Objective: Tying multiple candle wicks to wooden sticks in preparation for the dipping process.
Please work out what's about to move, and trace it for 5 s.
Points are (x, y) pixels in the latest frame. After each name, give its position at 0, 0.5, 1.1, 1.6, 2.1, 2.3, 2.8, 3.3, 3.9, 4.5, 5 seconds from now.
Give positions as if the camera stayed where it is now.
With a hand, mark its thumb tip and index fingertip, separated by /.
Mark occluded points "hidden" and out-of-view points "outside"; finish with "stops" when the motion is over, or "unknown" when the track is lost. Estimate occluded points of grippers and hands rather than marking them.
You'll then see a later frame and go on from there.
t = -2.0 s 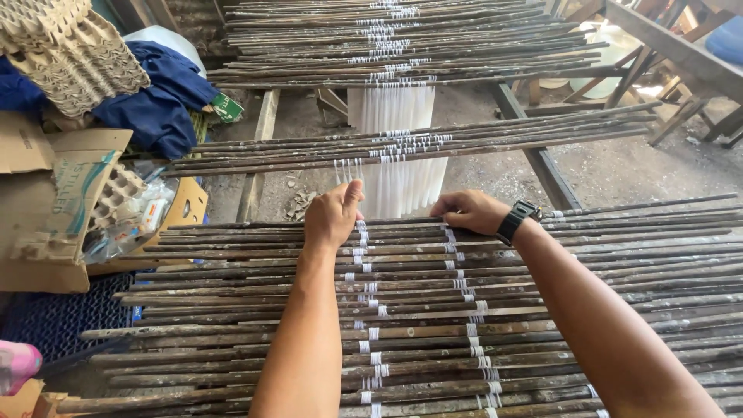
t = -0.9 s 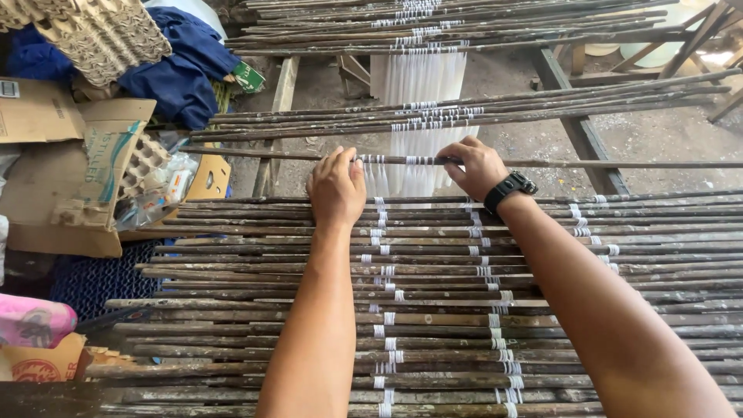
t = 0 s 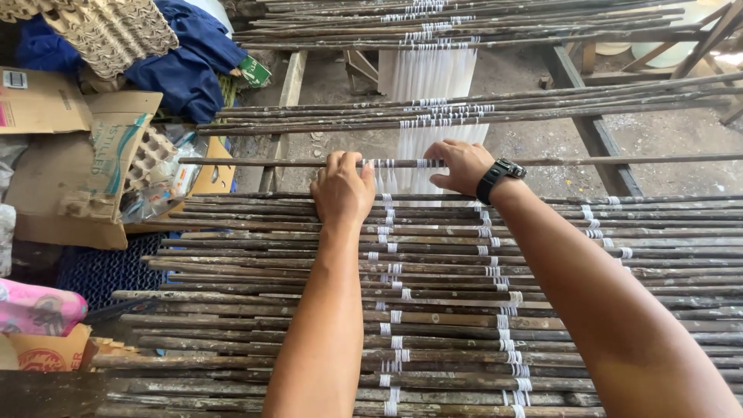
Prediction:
wooden stick with white wicks: (457, 163) (458, 162) (457, 162) (469, 163) (469, 164) (469, 164) (471, 166) (471, 172) (480, 182) (467, 167) (459, 160)
right hand: (432, 180)/(430, 159) (427, 173)/(429, 163) (461, 175)/(458, 164) (466, 173)/(461, 164) (454, 166)/(450, 158) (447, 164)/(452, 161) (504, 167)/(506, 163) (577, 175)/(581, 171) (576, 177)/(573, 173) (466, 170)/(459, 166) (430, 170)/(422, 157)

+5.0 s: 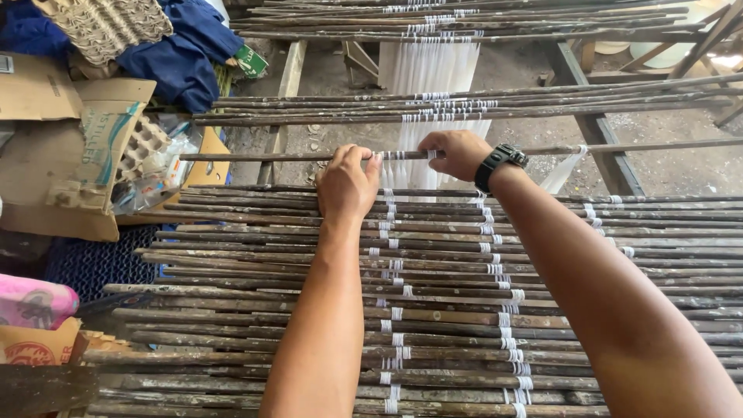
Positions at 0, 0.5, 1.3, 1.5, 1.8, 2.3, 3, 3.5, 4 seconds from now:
wooden stick with white wicks: (462, 152) (459, 152) (458, 154) (457, 154) (458, 154) (467, 157) (472, 167) stops
right hand: (431, 163)/(423, 149) (434, 167)/(428, 156) (428, 167)/(426, 157) (433, 167)/(424, 157) (432, 166)/(425, 155) (467, 159)/(467, 155) (473, 172)/(469, 165) (482, 174)/(474, 164) (391, 165)/(386, 158)

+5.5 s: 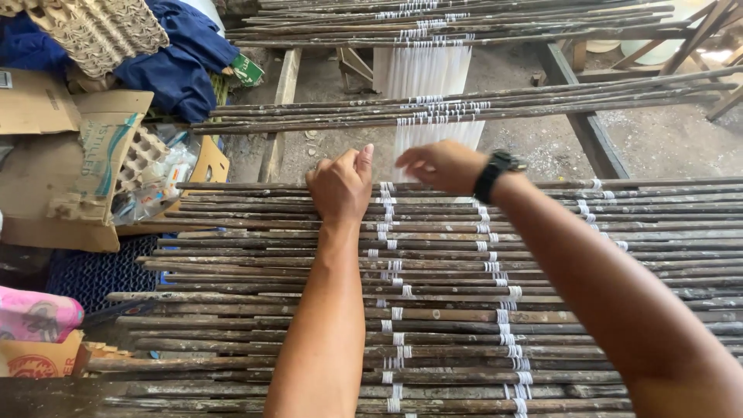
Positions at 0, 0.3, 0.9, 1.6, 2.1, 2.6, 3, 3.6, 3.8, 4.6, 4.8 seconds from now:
wooden stick with white wicks: (453, 118) (453, 118) (453, 118) (459, 123) (449, 144) stops
left hand: (370, 149)/(362, 165) (379, 151)/(368, 168) (390, 165)/(375, 178) (392, 147)/(381, 133) (384, 157)/(378, 153) (387, 160)/(381, 151) (386, 161)/(380, 152) (387, 161)/(382, 153) (387, 160)/(382, 152) (377, 157)/(374, 153) (379, 158)/(374, 152)
right hand: (414, 172)/(399, 167) (500, 196)/(502, 191) (496, 194)/(503, 188) (498, 192)/(503, 185) (497, 195)/(500, 183) (456, 151)/(453, 134) (451, 154)/(453, 148) (457, 151)/(452, 143) (450, 150)/(448, 145) (490, 154)/(480, 139) (489, 150)/(479, 137)

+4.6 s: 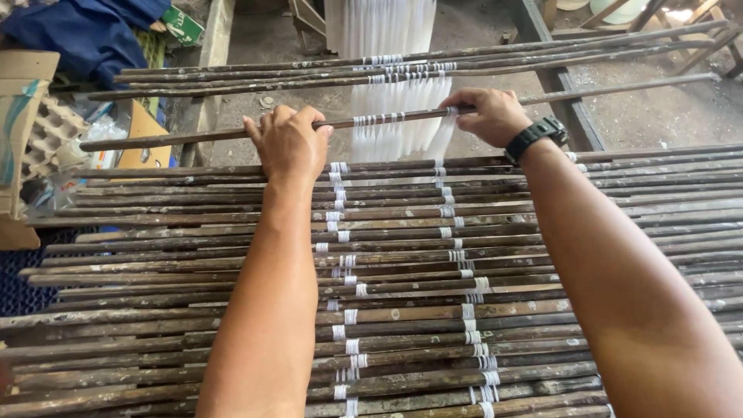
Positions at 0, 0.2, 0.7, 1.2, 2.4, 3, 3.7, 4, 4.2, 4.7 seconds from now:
wooden stick with white wicks: (416, 115) (414, 116) (415, 116) (409, 125) (414, 131) (415, 126) (414, 127) (417, 126) (421, 127) (425, 127)
left hand: (325, 131)/(321, 126) (327, 131)/(321, 124) (330, 128)/(322, 125) (340, 123)/(326, 130) (350, 133)/(333, 137) (341, 135)/(334, 131) stops
right hand: (455, 124)/(444, 107) (454, 119)/(443, 105) (447, 117)/(438, 104) (498, 121)/(496, 113) (403, 127)/(396, 122) (398, 120)/(385, 115) (389, 128)/(388, 125) (389, 131)/(394, 125) (394, 129)/(397, 125) (398, 127)/(397, 127)

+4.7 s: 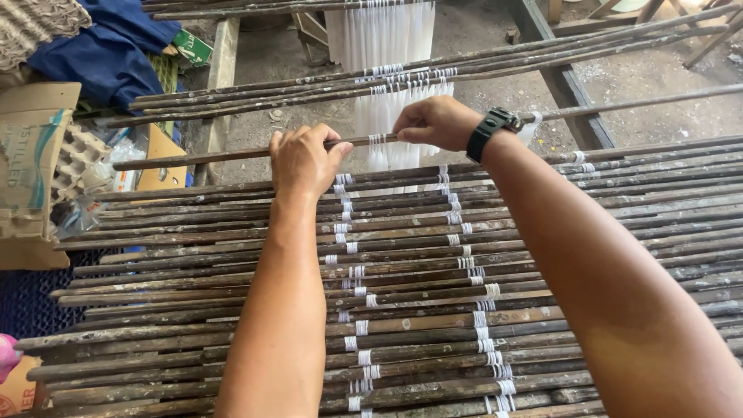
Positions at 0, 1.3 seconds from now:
left hand: (347, 146)/(337, 143) (349, 119)/(332, 145)
right hand: (399, 136)/(399, 135) (431, 140)/(428, 131)

